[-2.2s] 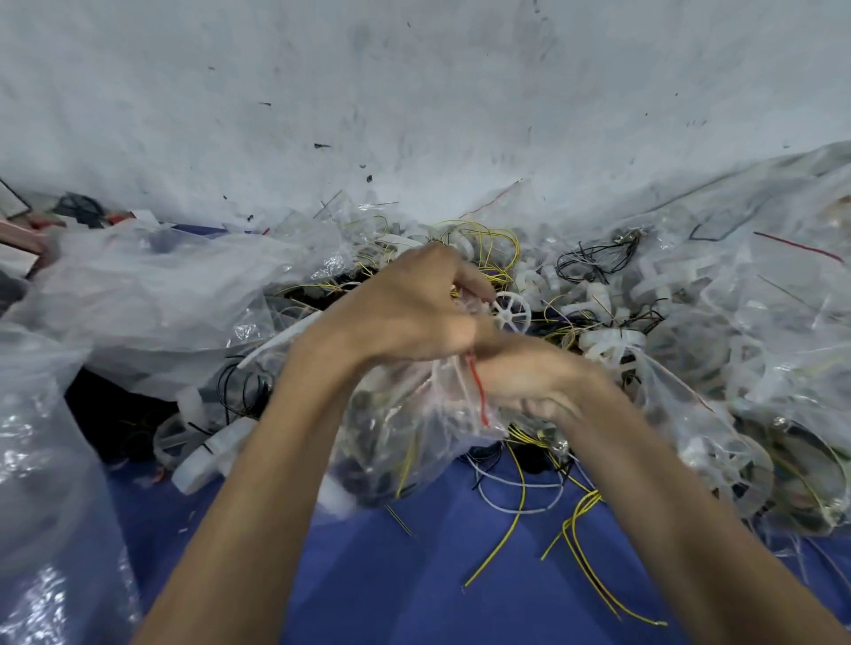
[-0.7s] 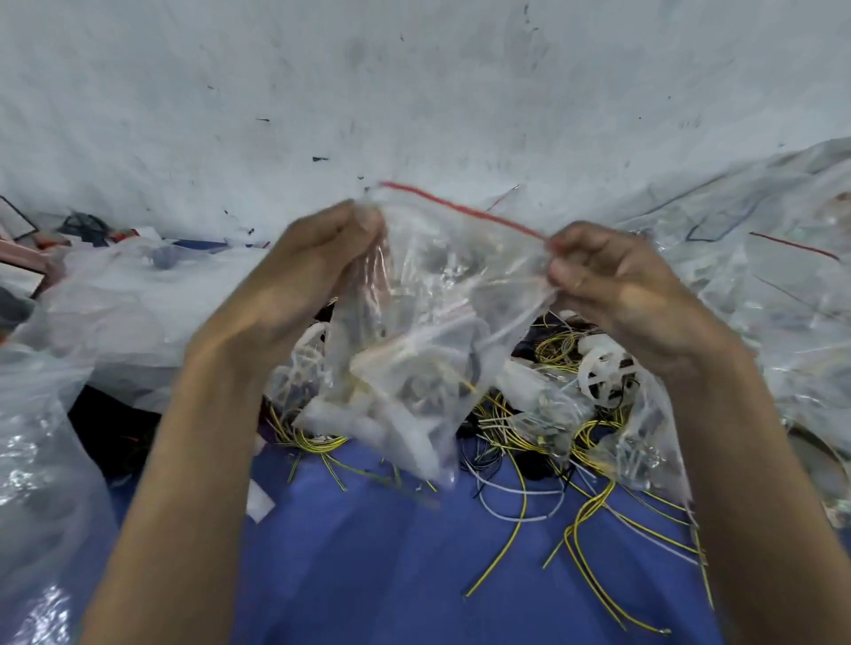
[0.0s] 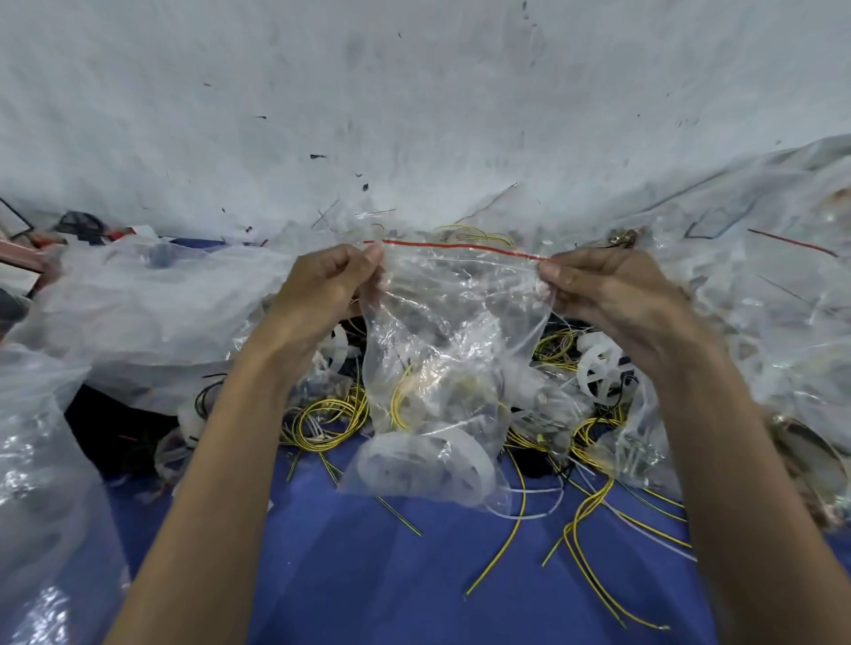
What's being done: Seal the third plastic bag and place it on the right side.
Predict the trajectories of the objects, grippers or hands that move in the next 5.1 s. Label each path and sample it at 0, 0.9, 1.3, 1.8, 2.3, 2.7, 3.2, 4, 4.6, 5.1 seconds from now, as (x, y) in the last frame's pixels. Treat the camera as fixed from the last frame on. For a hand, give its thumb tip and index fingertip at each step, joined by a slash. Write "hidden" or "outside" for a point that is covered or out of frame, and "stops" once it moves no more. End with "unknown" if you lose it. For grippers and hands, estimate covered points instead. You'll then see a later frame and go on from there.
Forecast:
clear zip bag filled with wheels and cable: (439, 372) (442, 370) (438, 374) (440, 379) (438, 378) (441, 378) (440, 381) (446, 387) (454, 389) (449, 383)
left hand: (383, 247)/(386, 279) (403, 241)/(404, 257) (399, 252)/(403, 253) (409, 265)/(405, 270) (414, 262)/(409, 269) (417, 263)/(418, 263) (426, 276)/(429, 269) (456, 277)/(454, 276) (468, 276)/(475, 270) (421, 236)/(431, 250)
right hand: (542, 271)/(537, 268) (538, 282)/(530, 286) (524, 297)/(514, 293) (503, 286)/(504, 291) (494, 296)/(497, 299) (495, 299)/(496, 304) (485, 292)/(485, 299) (476, 294)/(486, 306) (462, 285)/(465, 286) (459, 262)/(468, 253)

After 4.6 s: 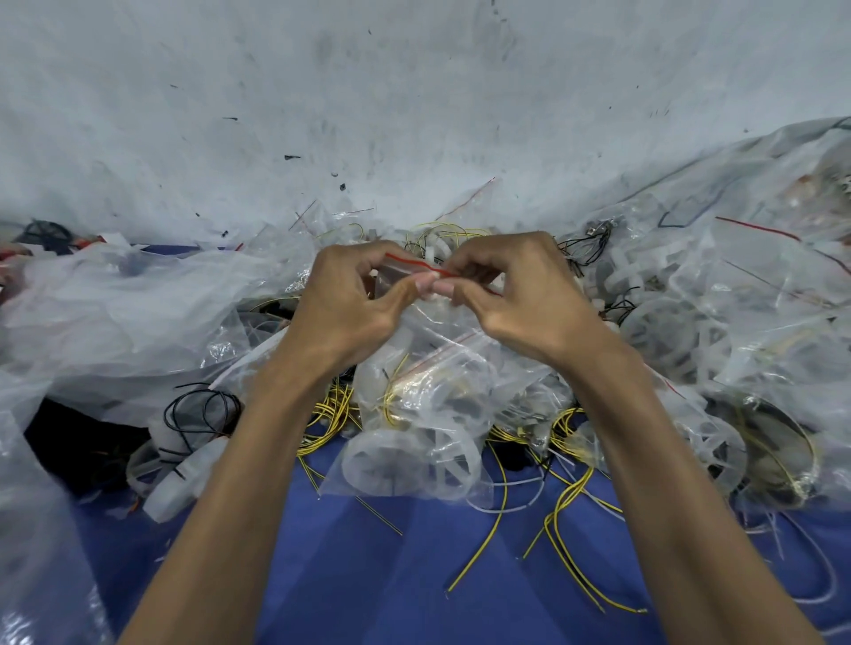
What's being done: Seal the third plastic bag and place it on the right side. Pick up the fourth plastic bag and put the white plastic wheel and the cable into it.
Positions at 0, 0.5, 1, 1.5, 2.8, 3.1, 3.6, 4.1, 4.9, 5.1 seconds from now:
clear zip bag filled with wheels and cable: (419, 386) (418, 379) (414, 373) (413, 324) (726, 278) (705, 269) (702, 260) (698, 273) stops
clear zip bag with red strip: hidden hidden hidden hidden hidden hidden hidden (276, 263) (257, 243) (426, 236)
left hand: (437, 272)/(442, 265) (388, 233)/(398, 246) (377, 224)/(392, 266) (308, 182)/(344, 227) (419, 235)/(439, 246) (447, 287)/(457, 312) (463, 343)/(461, 368) (260, 285)/(258, 277) (200, 229)/(206, 203) (372, 296)/(412, 297)
right hand: (432, 281)/(436, 282) (428, 258)/(438, 248) (441, 246)/(450, 260) (358, 295)/(467, 186) (628, 303)/(677, 263) (629, 288)/(675, 260) (628, 319)/(664, 288) (533, 272)/(538, 266) (473, 286)/(457, 292) (529, 226)/(493, 239)

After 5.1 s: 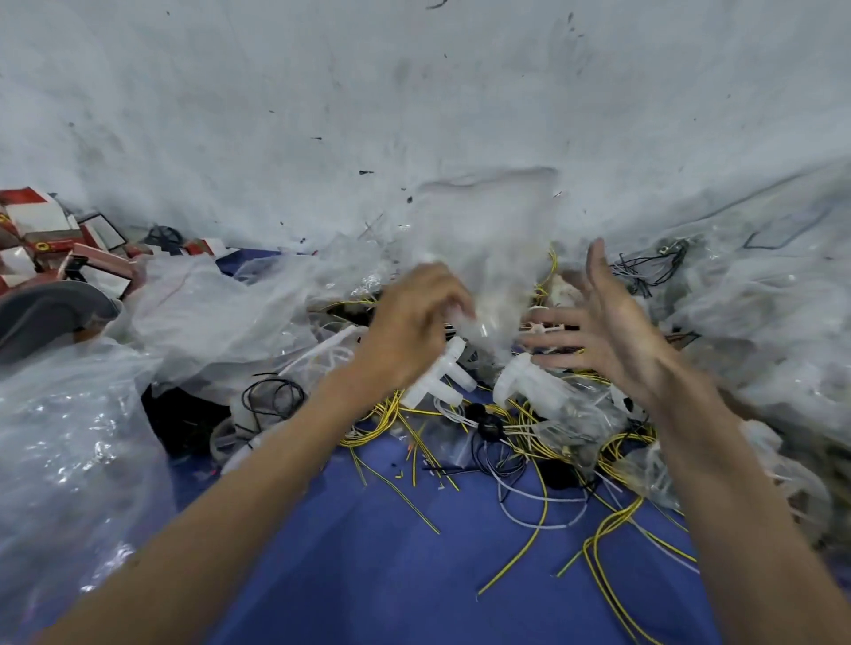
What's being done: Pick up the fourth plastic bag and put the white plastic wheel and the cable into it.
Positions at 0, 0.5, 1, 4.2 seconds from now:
clear zip bag with red strip: (481, 253) (493, 390) (468, 459) (461, 537)
left hand: (426, 306)/(464, 310) (384, 458)/(391, 486) (443, 561)/(440, 444) (439, 430)/(443, 431)
right hand: (584, 247)/(549, 257) (620, 371)/(612, 358) (525, 371)/(521, 367) (492, 474)/(478, 485)

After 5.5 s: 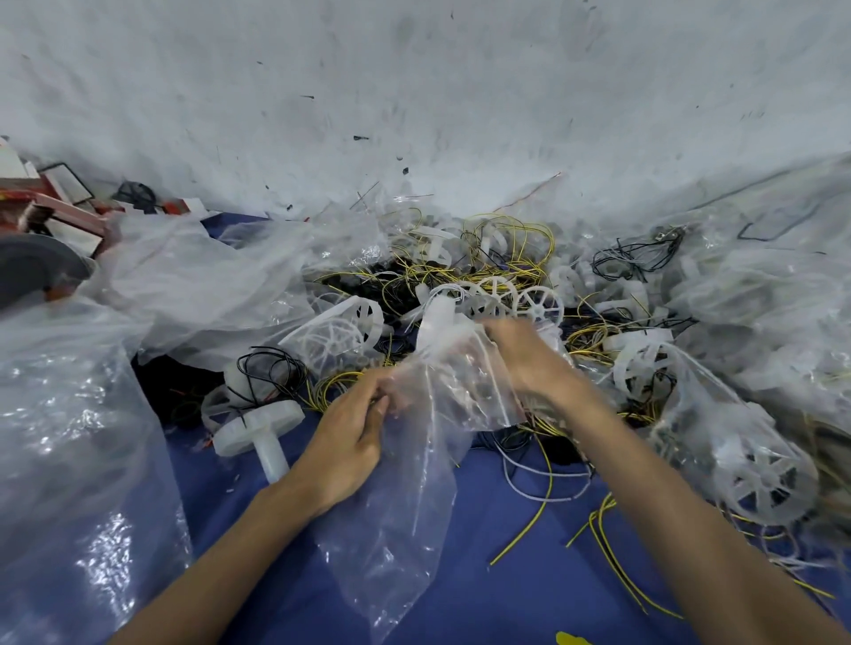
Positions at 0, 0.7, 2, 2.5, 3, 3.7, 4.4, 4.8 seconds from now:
clear zip bag with red strip: (406, 472) (403, 490) (435, 497) (423, 518) (408, 525) (415, 511) (411, 510) (422, 499)
white plastic wheel: hidden (491, 402) (462, 471) (434, 525) (394, 601) (400, 595) (398, 591) (415, 533)
white plastic wheel: (440, 326) (440, 326) hidden hidden hidden (450, 339) (480, 307) (449, 306)
left hand: (383, 399)/(407, 386) (387, 400)/(416, 376) (530, 331)/(527, 331) (537, 333)/(533, 329) (513, 365)/(499, 379) (440, 350)/(420, 385) (396, 398)/(433, 385) (398, 385)/(405, 346)
right hand: (462, 341)/(459, 342) (491, 359)/(487, 368) (493, 404)/(509, 413) unknown

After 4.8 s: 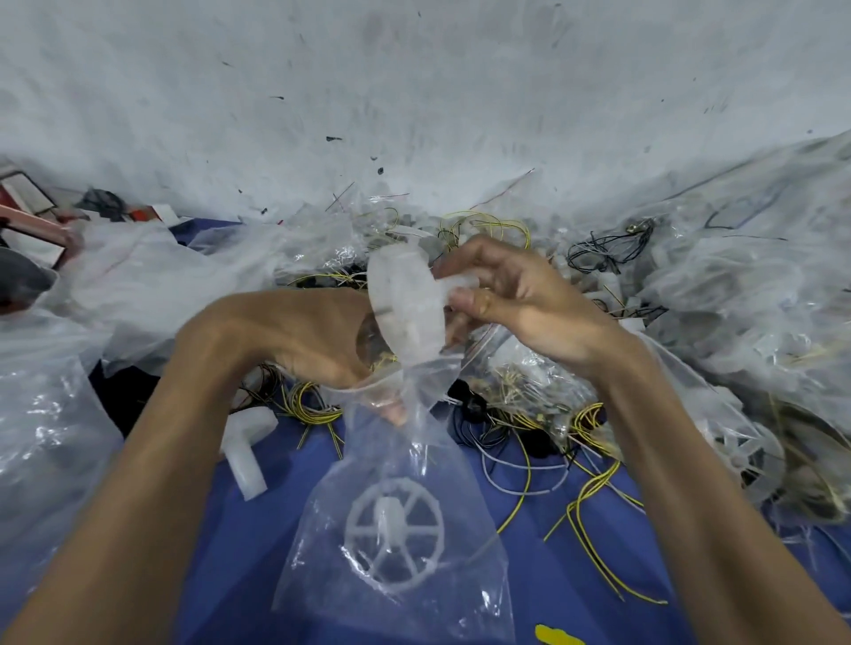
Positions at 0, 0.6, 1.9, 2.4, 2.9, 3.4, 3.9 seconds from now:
clear zip bag with red strip: (399, 499) (427, 315) (421, 306) (387, 301) (390, 303) (348, 367) (375, 416)
white plastic wheel: (394, 533) (406, 368) (404, 376) (359, 392) (328, 390) (268, 425) (287, 457)
white plastic wheel: (412, 301) (433, 285) (443, 366) (405, 376) (387, 387) (314, 454) (342, 474)
left hand: (371, 385)/(378, 345) (439, 341)/(430, 196) (428, 283)/(415, 182) (388, 187)/(373, 192) (375, 194)/(356, 188) (343, 148)/(342, 205) (386, 291)/(411, 282)
right hand: (448, 301)/(439, 286) (453, 283)/(446, 259) (427, 283)/(439, 269) (464, 235)/(475, 253) (476, 241)/(483, 254) (458, 288)/(462, 357) (487, 421)/(491, 397)

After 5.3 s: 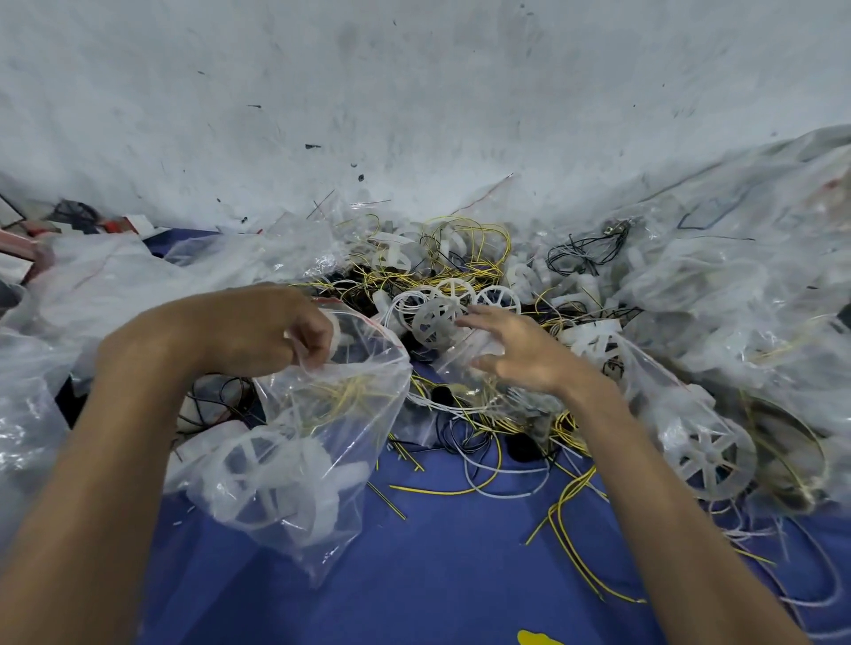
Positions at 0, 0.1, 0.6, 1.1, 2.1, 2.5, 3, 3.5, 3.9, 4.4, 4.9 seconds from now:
clear zip bag with red strip: (312, 439) (312, 442) (314, 437) (314, 439) (314, 441) (314, 444) (314, 440) (310, 441) (320, 442) (332, 444) (329, 446)
small clear packet of parts: (499, 372) (491, 374) (540, 331) (554, 287) hidden hidden hidden hidden hidden hidden hidden
coiled yellow cable: (568, 428) (568, 428) (568, 428) (568, 428) (562, 421) (576, 407) (570, 380) (588, 283) (567, 218) (419, 302) (367, 325)
left hand: (287, 340)/(314, 371) (294, 343)/(317, 371) (293, 345)/(313, 372) (298, 348)/(315, 371) (308, 350)/(320, 375) (308, 350)/(320, 375) (312, 352)/(325, 376) (303, 350)/(318, 378) (323, 362)/(342, 373) (377, 371)/(369, 358) (395, 354)/(397, 348)
right hand: (473, 364)/(452, 312) (488, 402)/(467, 337) (539, 308)/(546, 309) (553, 292)/(559, 310) (486, 428)/(498, 406) (550, 403)/(541, 396) (561, 370)/(566, 369) (587, 239)/(597, 265) (575, 187)/(572, 193) (438, 312)/(430, 258) (419, 337)/(389, 271)

